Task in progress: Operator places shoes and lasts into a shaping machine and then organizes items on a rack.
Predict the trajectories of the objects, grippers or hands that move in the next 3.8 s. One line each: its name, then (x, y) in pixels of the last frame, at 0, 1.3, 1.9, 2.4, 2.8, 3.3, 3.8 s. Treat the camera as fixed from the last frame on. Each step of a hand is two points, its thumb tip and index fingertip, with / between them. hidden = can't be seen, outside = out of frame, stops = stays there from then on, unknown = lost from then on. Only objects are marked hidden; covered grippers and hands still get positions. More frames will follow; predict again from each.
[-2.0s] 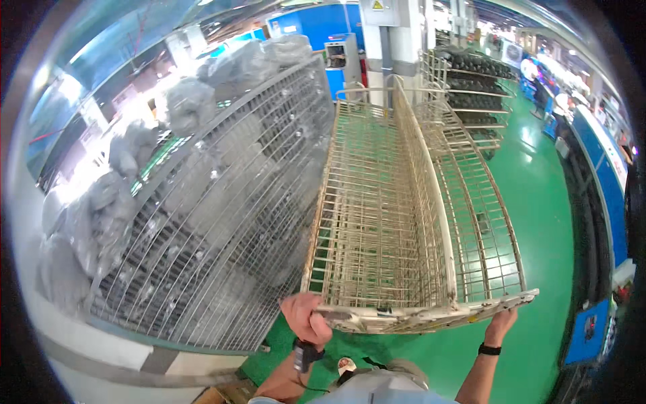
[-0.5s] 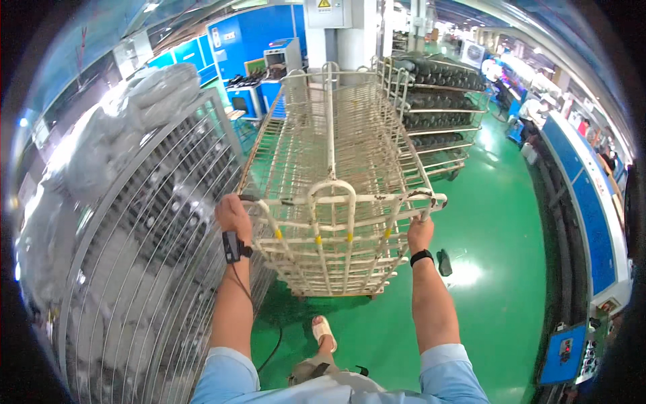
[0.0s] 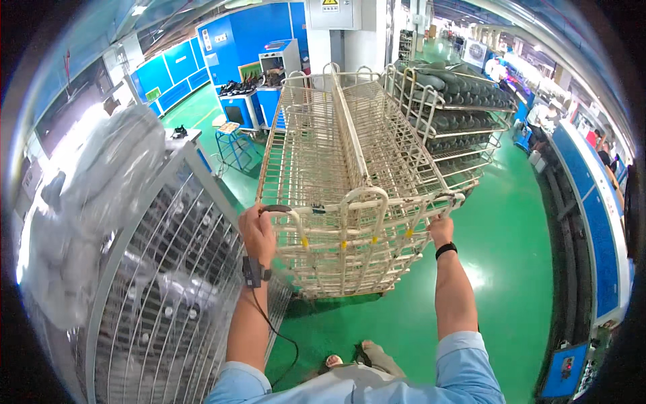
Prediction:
cream wire rack cart: (348, 182) (305, 133) (286, 137) (283, 126) (288, 123) (297, 130) (269, 114)
left hand: (262, 210)/(261, 208) (208, 121)/(212, 123) (200, 112)/(203, 113) (198, 105)/(204, 106) (205, 100)/(207, 104) (200, 109)/(202, 109) (197, 109)/(204, 108)
right hand: (431, 215)/(430, 220) (319, 184)/(320, 191) (280, 176)/(283, 184) (253, 178)/(255, 185) (264, 157)/(264, 159) (274, 176)/(279, 174) (252, 149)/(258, 151)

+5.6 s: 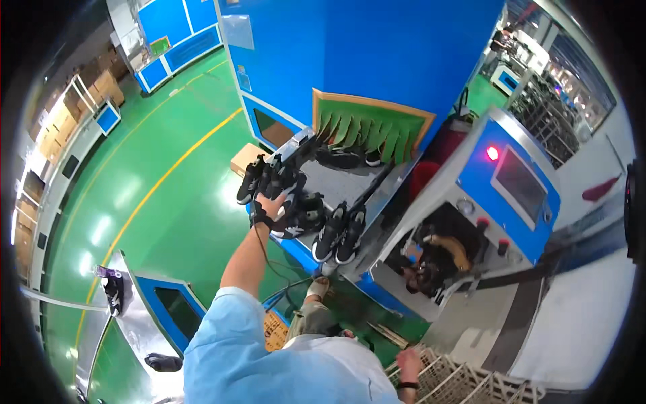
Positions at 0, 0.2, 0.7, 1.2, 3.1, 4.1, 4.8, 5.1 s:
black and white sneaker: (286, 179) (284, 176) (358, 221) (420, 287) (452, 279) (402, 315) (439, 311) (352, 286)
gray-green shoe last: hidden hidden (349, 222) hidden hidden (433, 274) outside hidden
left hand: (289, 200)/(273, 198) (297, 198)/(279, 193) (349, 247)/(350, 234) (393, 288)/(383, 291) (467, 279)/(465, 272) (392, 296)/(390, 303) (400, 307)/(393, 299) (343, 293)/(332, 293)
right hand: (405, 355)/(405, 355) (377, 352)/(378, 348) (356, 261)/(388, 231) (407, 304)/(427, 282) (443, 292)/(441, 282) (423, 284)/(433, 285) outside (528, 362)/(536, 354)

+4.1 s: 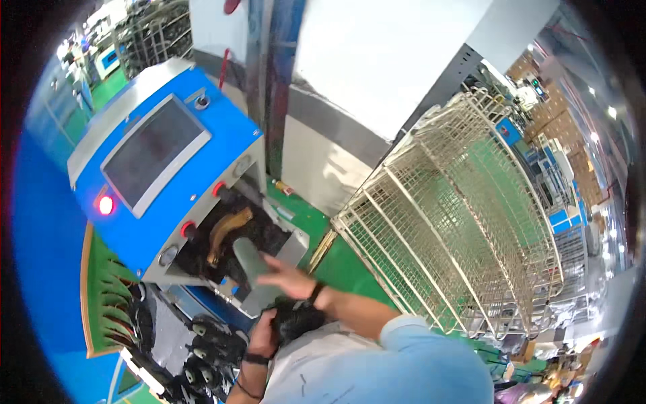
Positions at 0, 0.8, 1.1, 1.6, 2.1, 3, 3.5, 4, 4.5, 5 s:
black and white sneaker: (298, 319) (293, 287) (273, 376) outside outside outside stops
black and white sneaker: (191, 401) (191, 401) (191, 401) (191, 401) (191, 401) (180, 401) (289, 304) (275, 249) (254, 239) (292, 279)
gray-green shoe last: (250, 262) (435, 137) hidden hidden hidden hidden hidden hidden hidden hidden
gray-green shoe last: hidden hidden hidden hidden hidden outside (249, 333) (237, 262) (244, 274) (250, 285)
left hand: (276, 308)/(284, 304) (289, 311)/(280, 310) (280, 363)/(281, 365) outside outside (196, 400)/outside (290, 330)/(276, 321) (267, 301)/(276, 305) (258, 285)/(265, 286) (275, 289)/(273, 287)
right hand: (262, 279)/(263, 255) (431, 142)/(430, 131) (379, 139)/(373, 126) (247, 339)/(239, 333) (255, 329)/(246, 324) (278, 335)/(258, 313) (272, 291)/(262, 296) (269, 244)/(259, 213) (243, 246)/(223, 214) (293, 264)/(280, 262)

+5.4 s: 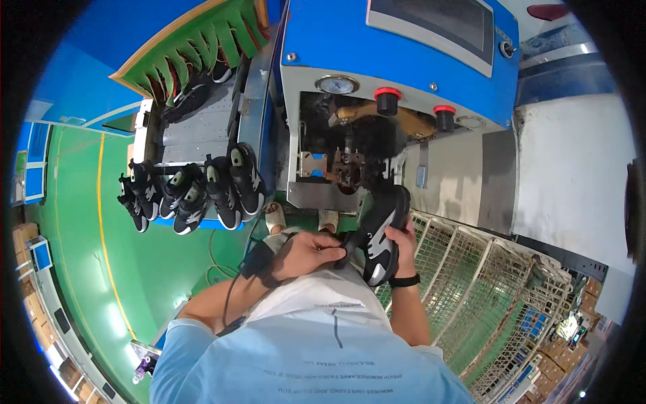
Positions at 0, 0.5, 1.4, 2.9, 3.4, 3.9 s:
black and white sneaker: (384, 234) (372, 179) (370, 199) (285, 252) (182, 364) (195, 388)
left hand: (341, 250)/(340, 248) (348, 204)/(348, 196) (340, 206)/(346, 215) (276, 260)/(270, 257) (191, 358)/(194, 360) (195, 381)/(200, 383)
right hand: (388, 229)/(396, 203) (368, 179)/(384, 139) (366, 211)/(390, 188) (536, 277)/(539, 274) (291, 222)/(284, 207) (276, 218)/(272, 204)

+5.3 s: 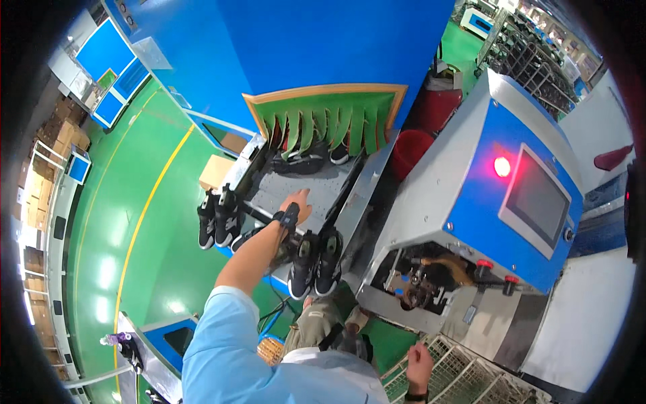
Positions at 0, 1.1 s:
black and white sneaker: (300, 162) (365, 284)
left hand: (307, 205)/(304, 189) (331, 331)/(319, 289)
right hand: (409, 350)/(414, 344) (378, 290)/(376, 256)

